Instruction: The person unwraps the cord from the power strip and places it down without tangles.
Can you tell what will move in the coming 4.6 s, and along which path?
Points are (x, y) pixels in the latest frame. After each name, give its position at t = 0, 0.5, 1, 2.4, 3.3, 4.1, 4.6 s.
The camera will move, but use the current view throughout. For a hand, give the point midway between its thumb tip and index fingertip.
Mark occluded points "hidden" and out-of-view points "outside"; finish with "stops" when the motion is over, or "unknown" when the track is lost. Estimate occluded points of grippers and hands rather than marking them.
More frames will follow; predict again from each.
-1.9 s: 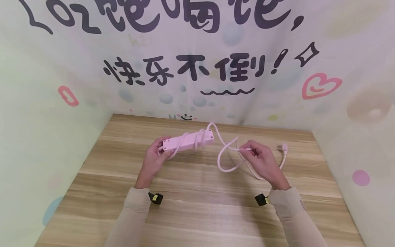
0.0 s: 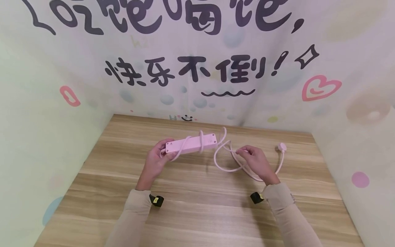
right hand: (236, 152) (242, 145) (249, 141) (243, 158) (221, 150) (223, 153) (225, 150)

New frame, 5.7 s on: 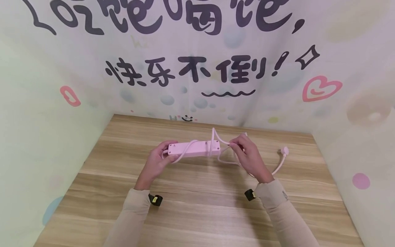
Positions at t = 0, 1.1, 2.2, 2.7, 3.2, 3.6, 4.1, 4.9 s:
pink power strip with cord: (194, 149) (189, 144) (189, 141) (189, 143) (194, 148) (196, 152) (195, 152) (190, 146)
right hand: (229, 145) (230, 161) (225, 163) (224, 153) (225, 147) (229, 143) (233, 140) (239, 146)

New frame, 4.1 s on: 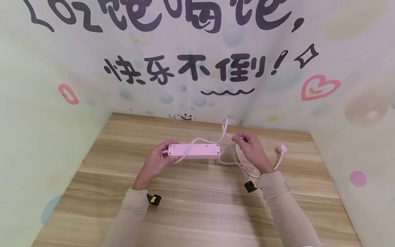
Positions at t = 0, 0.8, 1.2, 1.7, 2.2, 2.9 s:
pink power strip with cord: (194, 151) (190, 145) (189, 143) (187, 143) (185, 145) (182, 145)
right hand: (232, 139) (238, 145) (236, 153) (232, 163) (228, 168) (221, 165)

